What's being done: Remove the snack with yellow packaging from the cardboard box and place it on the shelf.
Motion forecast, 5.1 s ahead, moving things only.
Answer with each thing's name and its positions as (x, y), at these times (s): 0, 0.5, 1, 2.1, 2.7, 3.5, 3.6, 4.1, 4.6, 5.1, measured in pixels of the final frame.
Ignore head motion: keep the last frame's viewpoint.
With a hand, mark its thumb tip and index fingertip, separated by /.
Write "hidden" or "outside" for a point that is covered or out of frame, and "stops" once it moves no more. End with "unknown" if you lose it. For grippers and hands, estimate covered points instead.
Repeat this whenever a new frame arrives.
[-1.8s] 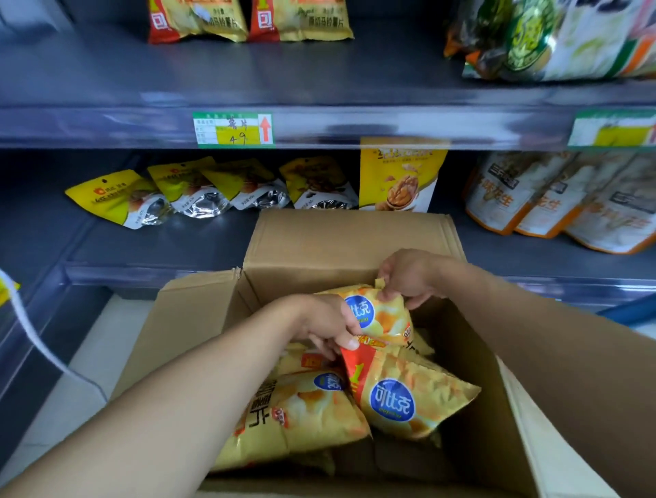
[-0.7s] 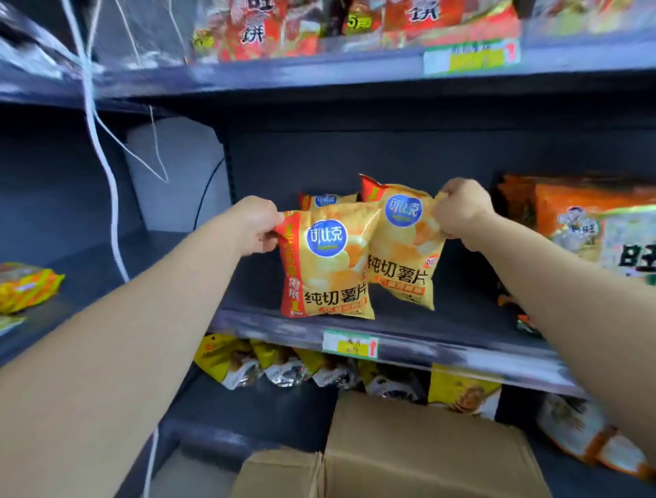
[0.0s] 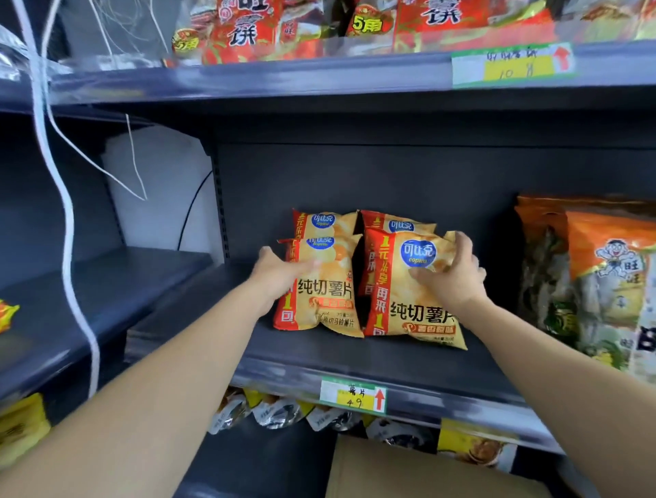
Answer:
yellow potato chip bag: (320, 284) (329, 273) (329, 271) (333, 336) stops
yellow potato chip bag: (413, 287) (407, 277) (406, 269) (402, 283) stops
left hand: (319, 258)/(272, 251) (325, 297)/(292, 262) (324, 298)/(287, 264) outside outside outside outside outside outside outside
right hand: (410, 267)/(454, 231) (408, 301)/(468, 243) (419, 297)/(451, 257) outside outside outside outside outside outside outside

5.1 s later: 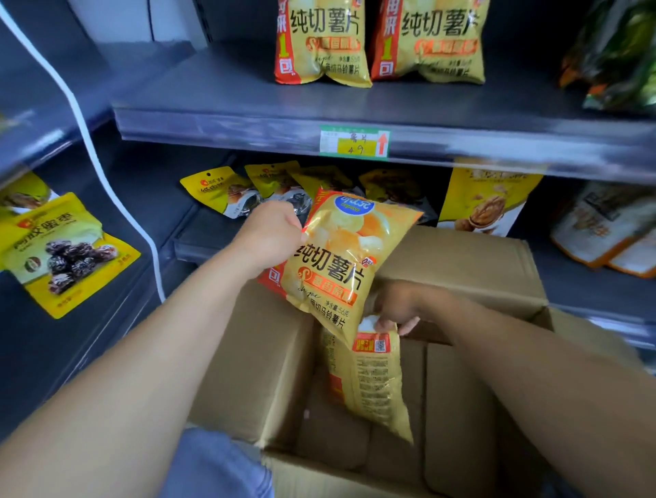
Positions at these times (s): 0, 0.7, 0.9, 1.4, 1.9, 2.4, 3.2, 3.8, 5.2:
yellow potato chip bag: (338, 262) (292, 28) outside outside (299, 51) (312, 58) (296, 13) (324, 17) (331, 21)
yellow potato chip bag: (369, 375) (421, 28) outside outside outside outside outside outside outside
left hand: (302, 233)/(300, 239) outside outside outside (239, 18)/(244, 32) (264, 11)/(254, 27) outside outside (332, 36)/(302, 24)
right hand: (378, 328)/(389, 335) (464, 28)/(449, 28) outside outside outside/(462, 5) outside/(438, 57) (458, 17)/outside (452, 31)/outside (413, 24)/outside

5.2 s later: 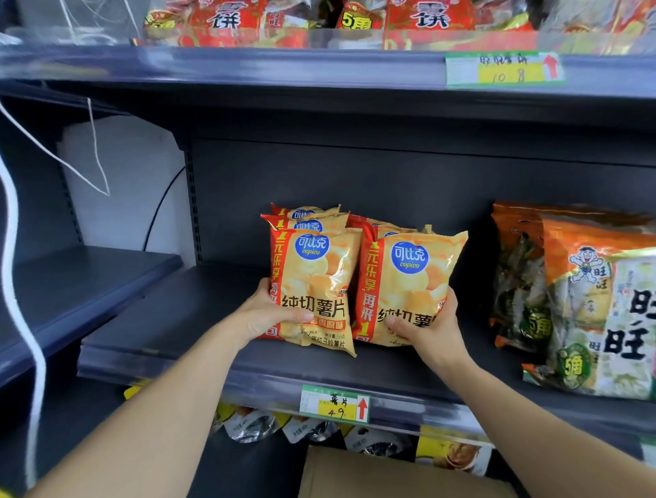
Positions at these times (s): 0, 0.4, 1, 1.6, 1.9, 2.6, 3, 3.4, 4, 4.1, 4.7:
orange rice cracker bag: (605, 308) (605, 308) (605, 308) (605, 308) (605, 308) (623, 310) (606, 303) (620, 305) stops
left hand: (317, 318)/(289, 286) (320, 315)/(293, 286) (319, 320)/(281, 280) (310, 324)/(282, 283) (316, 301)/(283, 269) (623, 354)/(539, 282) (571, 332)/(531, 281) (574, 337)/(525, 284) (548, 334)/(524, 287) (528, 327)/(518, 285) (482, 276)/(498, 241)
right hand: (383, 317)/(427, 281) (385, 313)/(429, 276) (387, 317)/(425, 281) (439, 315)/(448, 292) (449, 303)/(460, 287) (629, 337)/outside (603, 325)/outside (609, 336)/outside (590, 323)/(618, 299) (580, 321)/(594, 299) (522, 268)/(526, 240)

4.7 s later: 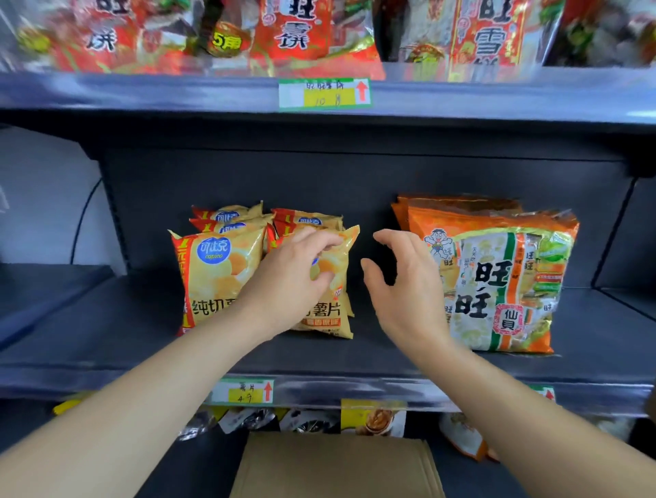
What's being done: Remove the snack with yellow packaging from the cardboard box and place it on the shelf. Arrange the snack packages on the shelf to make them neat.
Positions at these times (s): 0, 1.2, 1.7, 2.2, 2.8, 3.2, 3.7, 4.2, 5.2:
red snow cracker bag: (102, 31) (102, 31) (102, 31) (123, 48) (144, 84) (149, 88) (155, 108) (155, 112) (140, 144)
red snow cracker bag: (292, 31) (292, 31) (296, 28) (311, 88) (313, 92) (310, 79) (311, 84) (301, 59) (292, 53)
left hand: (335, 265)/(348, 234) outside outside (111, 31)/(155, 37) (117, 63)/(166, 59) (115, 68)/(158, 71) (116, 73)/(152, 79) (110, 63)/(148, 70) outside
right hand: (367, 256)/(372, 232) outside outside (233, 46)/(251, 62) (240, 72)/(252, 65) (241, 58)/(257, 71) (238, 79)/(257, 83) (239, 46)/(249, 57) outside

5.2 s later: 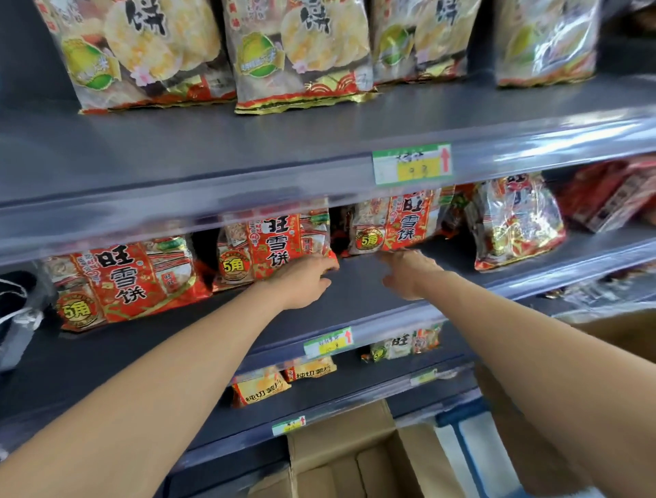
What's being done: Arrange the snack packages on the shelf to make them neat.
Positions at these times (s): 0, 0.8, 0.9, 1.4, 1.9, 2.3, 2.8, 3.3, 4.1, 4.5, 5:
red snow cracker bag: (515, 219) (503, 218) (499, 218) (485, 209) (486, 210) (488, 210) (483, 206) (481, 205) (475, 236) stops
left hand: (330, 277)/(339, 263) (458, 254)/(453, 241) (458, 253)/(453, 240) (445, 248)/(441, 233) (427, 251)/(424, 228) (436, 252)/(433, 232) (441, 256)/(437, 237) (466, 254)/(461, 234) (477, 260)/(476, 229) (414, 168)/(421, 144) (268, 87)/(266, 65)
right hand: (384, 277)/(376, 254) (518, 267)/(503, 255) (513, 264)/(495, 253) (496, 239)/(474, 230) (494, 233)/(482, 231) (498, 238)/(481, 232) (489, 238)/(471, 228) (503, 242)/(483, 229) (502, 224)/(484, 217) (441, 103)/(416, 104) (350, 87)/(326, 64)

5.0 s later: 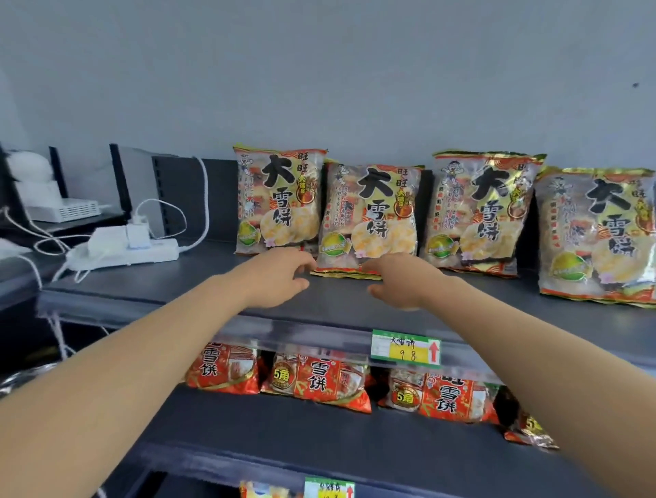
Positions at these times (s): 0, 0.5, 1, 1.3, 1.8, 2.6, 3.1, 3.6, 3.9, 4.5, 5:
large gold-edged snow cracker bag: (599, 234) (599, 234) (599, 234) (599, 234) (599, 234) (599, 234) (598, 230) (587, 234) (584, 230) (583, 225) (592, 222)
left hand: (309, 279)/(318, 264) (292, 262)/(301, 236) (296, 255)/(306, 230) (304, 240)/(316, 211) (302, 244)/(316, 226) (310, 239)/(319, 226) (471, 264)/(481, 245) (507, 280)/(507, 259) (504, 278)/(507, 258) (493, 275)/(494, 253) (505, 277)/(502, 254)
right hand: (368, 283)/(362, 264) (339, 280)/(342, 257) (343, 273)/(345, 250) (347, 264)/(347, 248) (363, 240)/(362, 224) (382, 249)/(382, 227) (534, 277)/(533, 253) (588, 288)/(577, 271) (585, 286)/(571, 267) (589, 286)/(568, 267) (567, 268)/(555, 261)

